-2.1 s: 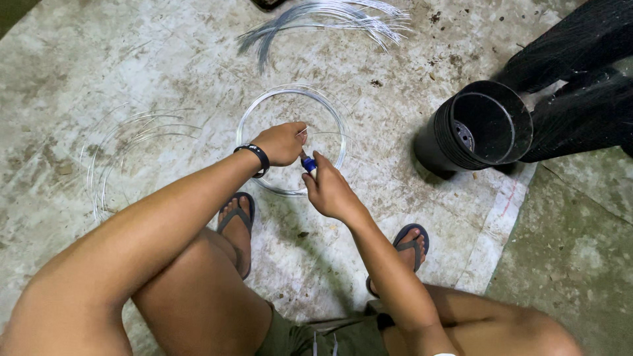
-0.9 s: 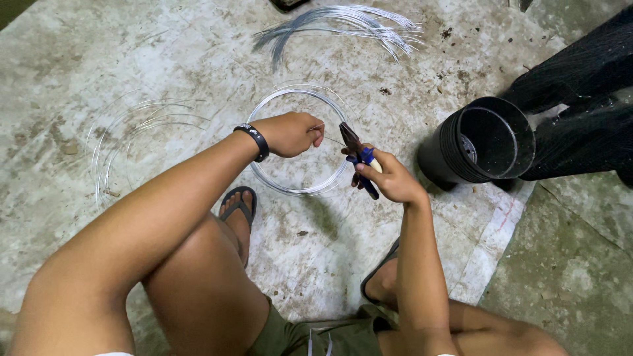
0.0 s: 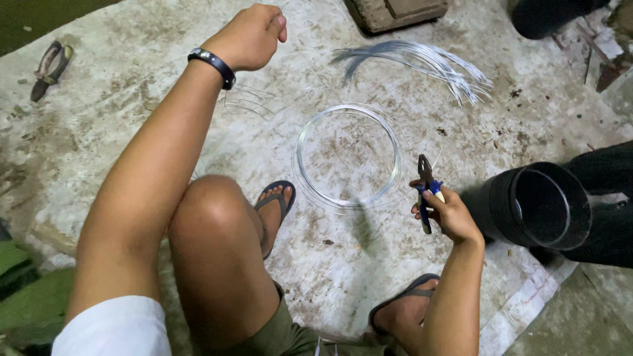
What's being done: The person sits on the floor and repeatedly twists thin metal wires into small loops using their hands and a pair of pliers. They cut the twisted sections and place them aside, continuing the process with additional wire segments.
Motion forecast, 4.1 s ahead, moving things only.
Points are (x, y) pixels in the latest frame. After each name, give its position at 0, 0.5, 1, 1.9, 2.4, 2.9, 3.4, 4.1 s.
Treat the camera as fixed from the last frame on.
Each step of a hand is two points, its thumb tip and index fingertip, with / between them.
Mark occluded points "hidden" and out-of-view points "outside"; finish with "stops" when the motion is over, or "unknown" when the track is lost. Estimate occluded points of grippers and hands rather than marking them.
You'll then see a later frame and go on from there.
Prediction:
blue and cream handled pliers: (428, 188) (414, 181) (406, 172) (402, 176) (396, 172) (388, 176) (382, 179) (371, 181)
thin silver wire strands: (437, 161) (421, 154) (403, 136) (408, 147) (407, 147) (360, 154) (368, 152) (365, 163)
right hand: (425, 193)/(416, 188) (410, 186)/(401, 180) (401, 177)/(394, 172) (398, 182)/(392, 177) (392, 179)/(384, 169) (382, 187)/(375, 167) (374, 191)/(368, 174) (365, 196)/(362, 180)

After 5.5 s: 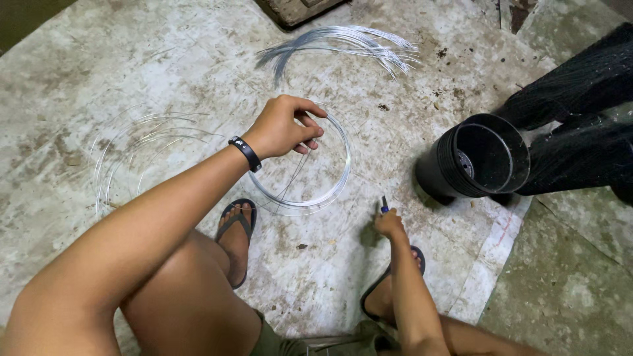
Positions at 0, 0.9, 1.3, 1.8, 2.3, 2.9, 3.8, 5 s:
blue and cream handled pliers: (385, 209) (386, 228) stops
thin silver wire strands: (303, 162) (322, 158) (321, 159) (322, 158) (322, 158) (328, 156) (335, 157) (339, 159)
left hand: (318, 130)/(325, 119) (335, 130)/(341, 116) (334, 133)/(342, 118) (334, 133)/(343, 121) (339, 129)/(344, 124) (342, 128)/(346, 123) (348, 132)/(349, 125) (350, 138)/(351, 135)
right hand: (371, 206)/(392, 200) (323, 166)/(318, 162) (319, 167)/(315, 165) (323, 165)/(317, 160) (319, 167)/(315, 163) (325, 166)/(320, 163) (333, 165)/(328, 163) (336, 166)/(329, 164)

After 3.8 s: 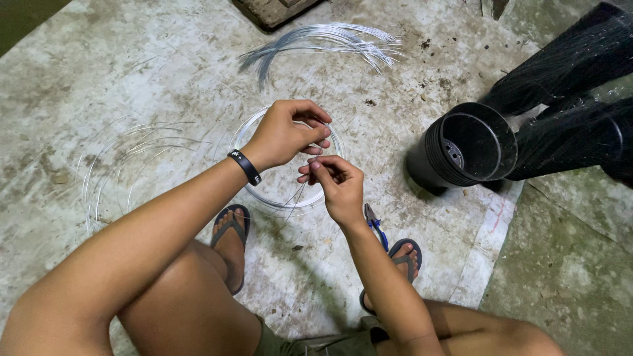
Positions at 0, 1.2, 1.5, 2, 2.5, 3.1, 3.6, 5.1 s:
thin silver wire strands: (316, 156) (320, 158) (321, 156) (323, 158) (332, 156) (351, 163) (332, 152) (320, 155)
left hand: (327, 131)/(328, 124) (329, 137)/(331, 133) (329, 134)/(330, 131) (330, 135)/(333, 132) (324, 146)/(330, 149) (338, 181)/(336, 182) (330, 147)/(329, 151) (326, 134)/(325, 136)
right hand: (316, 164)/(310, 163) (318, 165)/(311, 164) (319, 165)/(313, 163) (320, 167)/(316, 163) (331, 163)/(326, 162) (359, 151)/(355, 149) (339, 160)/(336, 152) (312, 172)/(309, 169)

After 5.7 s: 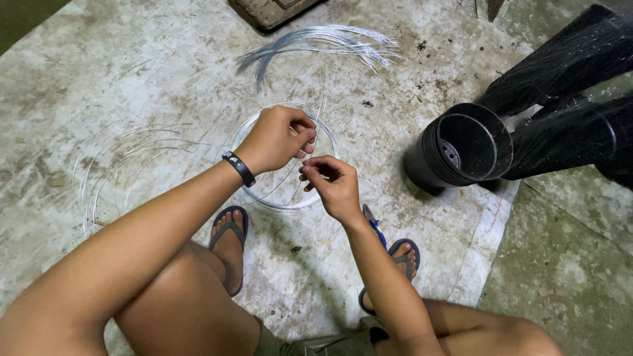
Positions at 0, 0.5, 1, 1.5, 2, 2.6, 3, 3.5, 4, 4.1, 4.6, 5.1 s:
left hand: (313, 133)/(313, 133) (312, 134)/(313, 134) (315, 136)/(316, 137) (316, 138)/(319, 137) (320, 143)/(321, 143) (323, 139)/(326, 137) (324, 142)/(325, 140) (320, 136)/(321, 137) (322, 133)/(323, 130) (323, 131)/(324, 128) (322, 126)/(324, 125) (324, 136)/(323, 138)
right hand: (306, 169)/(304, 166) (300, 172)/(298, 167) (304, 169)/(297, 163) (307, 166)/(299, 162) (305, 169)/(296, 165) (294, 176)/(284, 177) (282, 187)/(273, 186) (294, 175)/(286, 170) (303, 168)/(298, 167) (299, 170)/(294, 169) (295, 175)/(288, 172) (329, 153)/(325, 139)

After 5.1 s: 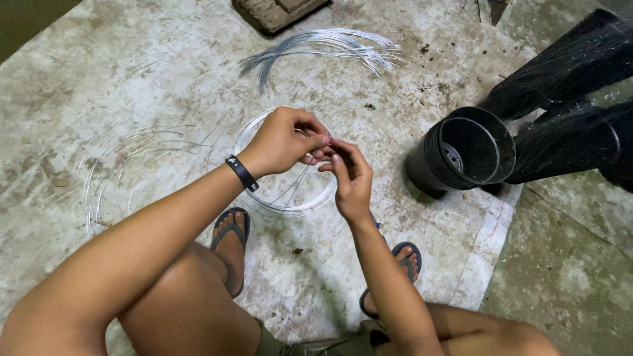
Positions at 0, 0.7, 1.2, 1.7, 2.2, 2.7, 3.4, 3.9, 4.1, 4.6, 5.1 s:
thin silver wire strands: (308, 168) (328, 162) (328, 163) (337, 169) (338, 168) (339, 165) (338, 169) (347, 172) (353, 173) (356, 171) (365, 160)
left hand: (327, 139)/(326, 141) (336, 153)/(334, 158) (335, 158)/(335, 162) (339, 172)/(339, 176) (337, 168)/(334, 173) (336, 168)/(332, 172) (335, 172)/(332, 177) (339, 177)/(340, 179) (341, 181)/(345, 182) (349, 181)/(348, 184) (347, 170)/(349, 173)
right hand: (332, 156)/(328, 142) (345, 156)/(343, 139) (347, 157)/(344, 145) (348, 162)/(345, 163) (345, 162)/(343, 165) (350, 161)/(346, 158) (346, 165)/(344, 166) (355, 163)/(354, 166) (361, 163)/(362, 167) (367, 160)/(367, 163) (391, 146)/(389, 150)

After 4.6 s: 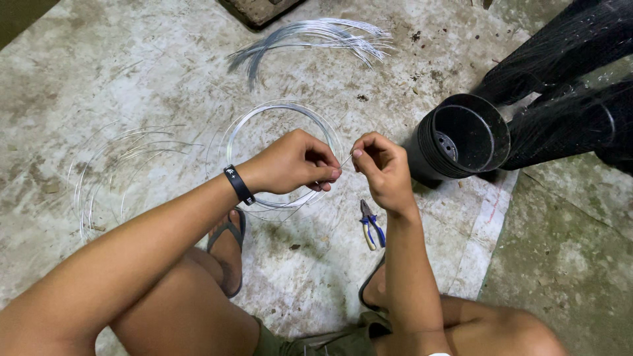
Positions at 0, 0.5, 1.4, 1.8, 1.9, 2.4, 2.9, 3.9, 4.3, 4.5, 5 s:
thin silver wire strands: (345, 162) (354, 151) (353, 140) (351, 138) (351, 136) (331, 141) (322, 154) (314, 170) (302, 169) (295, 160) (279, 162)
left hand: (337, 173)/(337, 176) (335, 162)/(338, 165) (323, 149)/(323, 152) (316, 145)/(317, 146) (315, 143)/(315, 145) (322, 144)/(319, 145) (320, 158)/(319, 156) (307, 168)/(308, 170) (296, 164)/(299, 162) (282, 150)/(287, 149) (266, 139)/(273, 139)
right hand: (356, 150)/(356, 154) (380, 135)/(378, 140) (408, 129)/(406, 133) (412, 129)/(408, 133) (411, 129)/(408, 132) (414, 114)/(413, 102) (325, 160)/(330, 161) (320, 161)/(322, 167) (306, 173)/(306, 175) (306, 176)/(306, 179) (291, 197)/(291, 199)

